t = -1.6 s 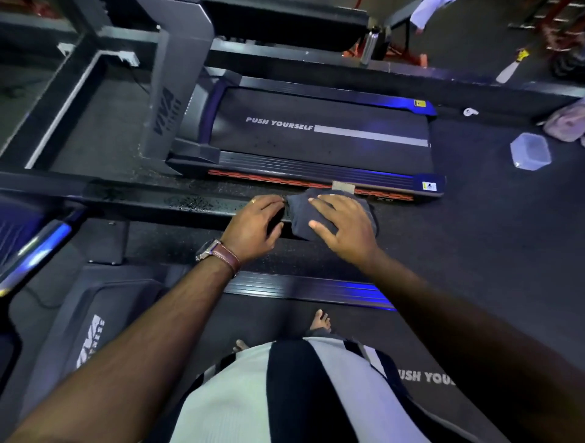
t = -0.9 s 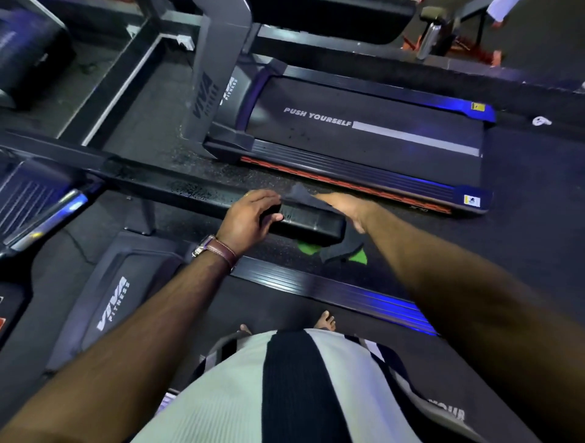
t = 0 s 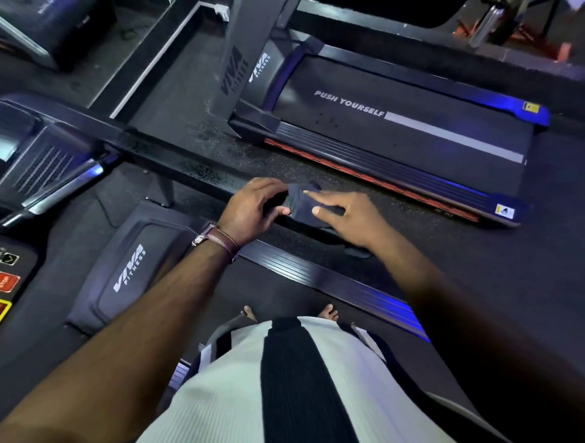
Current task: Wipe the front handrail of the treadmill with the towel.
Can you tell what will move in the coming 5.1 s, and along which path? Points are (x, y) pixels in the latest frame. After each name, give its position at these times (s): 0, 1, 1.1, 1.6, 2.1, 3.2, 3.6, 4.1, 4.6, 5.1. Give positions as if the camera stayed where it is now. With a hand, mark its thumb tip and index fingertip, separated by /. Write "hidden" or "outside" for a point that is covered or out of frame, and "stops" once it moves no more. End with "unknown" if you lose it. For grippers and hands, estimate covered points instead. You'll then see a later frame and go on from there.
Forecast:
gray and green towel: (306, 206) (345, 232) (352, 232) (332, 237) (342, 244) (304, 196) (297, 191) (276, 192) (276, 182) (303, 192)
left hand: (285, 207)/(283, 189) (282, 205)/(281, 191) (282, 205)/(281, 191) (281, 204)/(280, 189) (281, 204)/(280, 189) (273, 205)/(274, 188) (272, 203)/(269, 184) (242, 187)/(236, 178) (237, 183)/(237, 176) (237, 182)/(234, 174)
right hand: (315, 211)/(308, 195) (316, 228)/(357, 245) (333, 234)/(362, 251) (332, 230)/(343, 248) (320, 219)/(344, 249) (287, 196)/(291, 213) (280, 189)/(291, 202) (268, 180)/(271, 181) (259, 178)/(269, 199) (275, 224)/(267, 200)

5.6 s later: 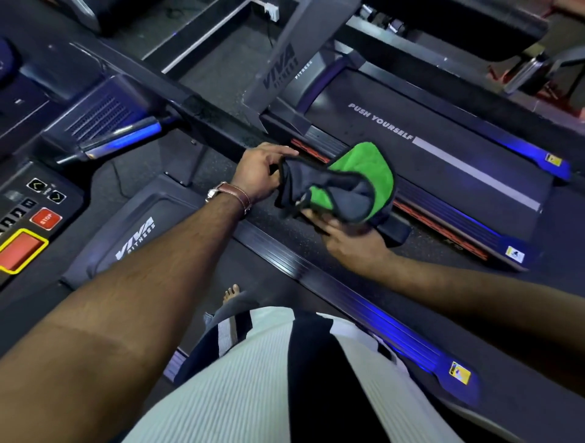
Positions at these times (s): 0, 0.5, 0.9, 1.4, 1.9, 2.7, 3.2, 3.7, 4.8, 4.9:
gray and green towel: (340, 186) (335, 185) (319, 187) (312, 177) (319, 172) (304, 167) (290, 156) (292, 156) (286, 144) (289, 148)
left hand: (281, 168)/(292, 163) (273, 171)/(292, 159) (277, 165)/(283, 156) (280, 166)/(284, 153) (280, 167)/(284, 155) (281, 167)/(260, 139) (266, 152)/(260, 140) (266, 153)/(259, 140) (226, 131)/(215, 121) (223, 132)/(214, 121)
right hand: (335, 232)/(322, 222) (314, 233)/(305, 211) (326, 239)/(312, 223) (311, 198)/(318, 153) (316, 178)/(316, 166) (297, 158)/(302, 156) (277, 153)/(285, 148) (276, 145)/(284, 153) (274, 175)/(263, 136) (284, 182)/(263, 149)

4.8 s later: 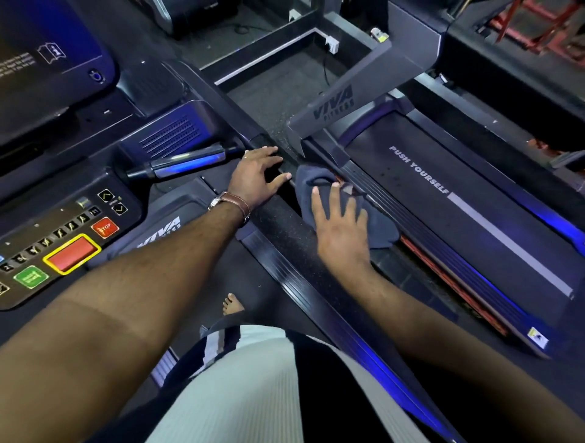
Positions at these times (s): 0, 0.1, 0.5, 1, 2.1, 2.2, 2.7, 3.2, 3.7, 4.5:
gray and green towel: (346, 203) (348, 208) (327, 202) (315, 198) (302, 178) (300, 170) (302, 170) (300, 158) (276, 150) (265, 140)
left hand: (288, 176)/(279, 163) (285, 176)/(278, 162) (252, 179)/(273, 158) (242, 178)/(271, 155) (242, 173)/(264, 149) (239, 170)/(257, 145) (226, 169)/(236, 143) (217, 161)/(233, 147) (218, 155)/(224, 140) (227, 154)/(222, 148)
right hand: (326, 229)/(324, 190) (335, 239)/(322, 203) (309, 253)/(308, 227) (307, 241)/(296, 216) (294, 181)/(312, 168) (291, 159)/(300, 169) (276, 152)/(291, 164) (269, 177)/(269, 146) (254, 186)/(249, 152) (257, 134)/(267, 132)

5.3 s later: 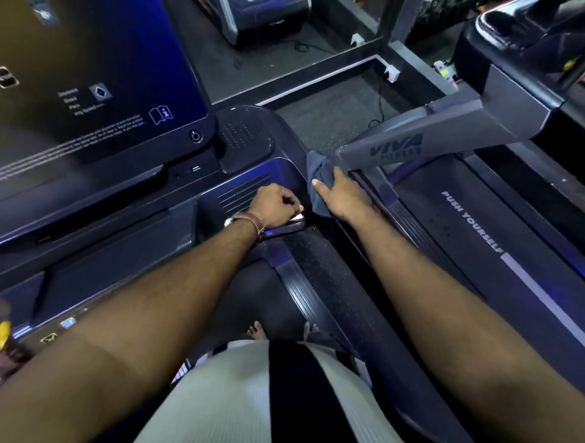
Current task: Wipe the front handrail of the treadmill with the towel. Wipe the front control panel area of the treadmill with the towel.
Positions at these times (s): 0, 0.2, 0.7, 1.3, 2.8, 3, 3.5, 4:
gray and green towel: (320, 178) (328, 200) (330, 184) (345, 195) (283, 143) (269, 130) (264, 109) (250, 110)
left hand: (299, 208)/(299, 208) (294, 208)/(293, 206) (289, 206)/(269, 217) (294, 203)/(273, 213) (266, 196)/(251, 159) (262, 197)/(246, 163) (257, 189)/(245, 170) (251, 187)/(238, 169)
right hand: (315, 187)/(332, 176) (326, 203)/(342, 183) (324, 187)/(328, 178) (337, 201)/(337, 194) (277, 159)/(271, 138) (257, 139)/(252, 124) (221, 131)/(216, 120) (221, 146)/(209, 131)

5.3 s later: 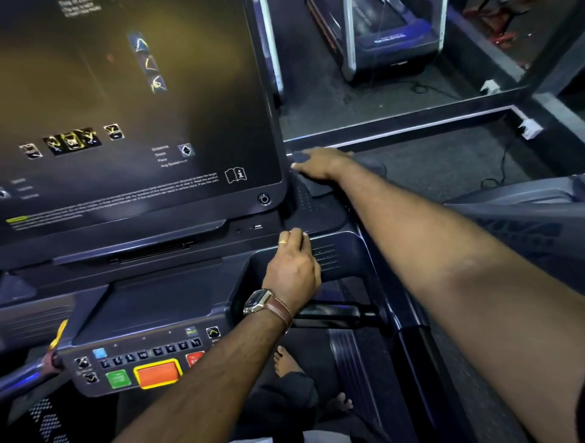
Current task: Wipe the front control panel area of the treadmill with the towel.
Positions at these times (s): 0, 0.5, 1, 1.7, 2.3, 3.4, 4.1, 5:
gray and green towel: (329, 175) (341, 198) (343, 213) (339, 230) (346, 306) (328, 291) (316, 289) (347, 305)
left hand: (312, 260)/(303, 248) (300, 262)/(295, 259) (279, 289)/(273, 290) (270, 300)/(265, 311) (264, 311)/(256, 321) (253, 316)/(260, 318) (245, 311)/(252, 297) (243, 331)/(251, 328)
right hand: (292, 163)/(295, 155) (296, 236)/(292, 215) (333, 264)/(302, 242) (345, 266)/(329, 266) (368, 340)/(357, 317) (319, 323)/(314, 303) (278, 331)/(272, 302) (348, 341)/(330, 300)

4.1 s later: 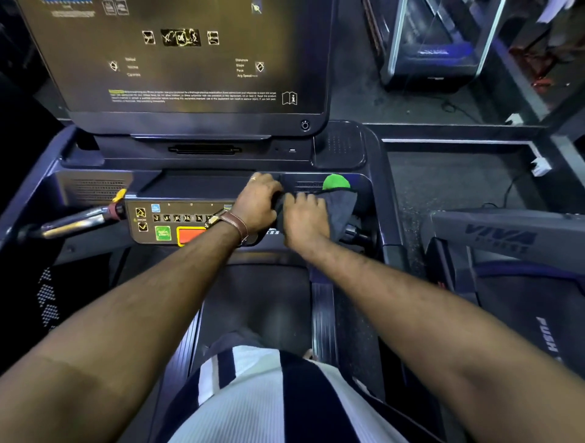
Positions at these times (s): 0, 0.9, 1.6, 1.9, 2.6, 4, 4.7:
gray and green towel: (327, 206) (349, 220) (335, 236) (329, 235) (350, 230) (337, 231) (314, 222)
left hand: (272, 203)/(279, 197) (268, 217)/(273, 218) (268, 213)/(281, 207) (269, 215)/(276, 211) (269, 214)/(282, 204) (269, 213)/(284, 204) (270, 214)/(280, 210)
right hand: (290, 232)/(291, 209) (343, 247)/(336, 216) (341, 249)/(348, 230) (301, 233)/(310, 210) (335, 238)/(345, 211) (330, 263)/(330, 229) (302, 244)/(310, 213)

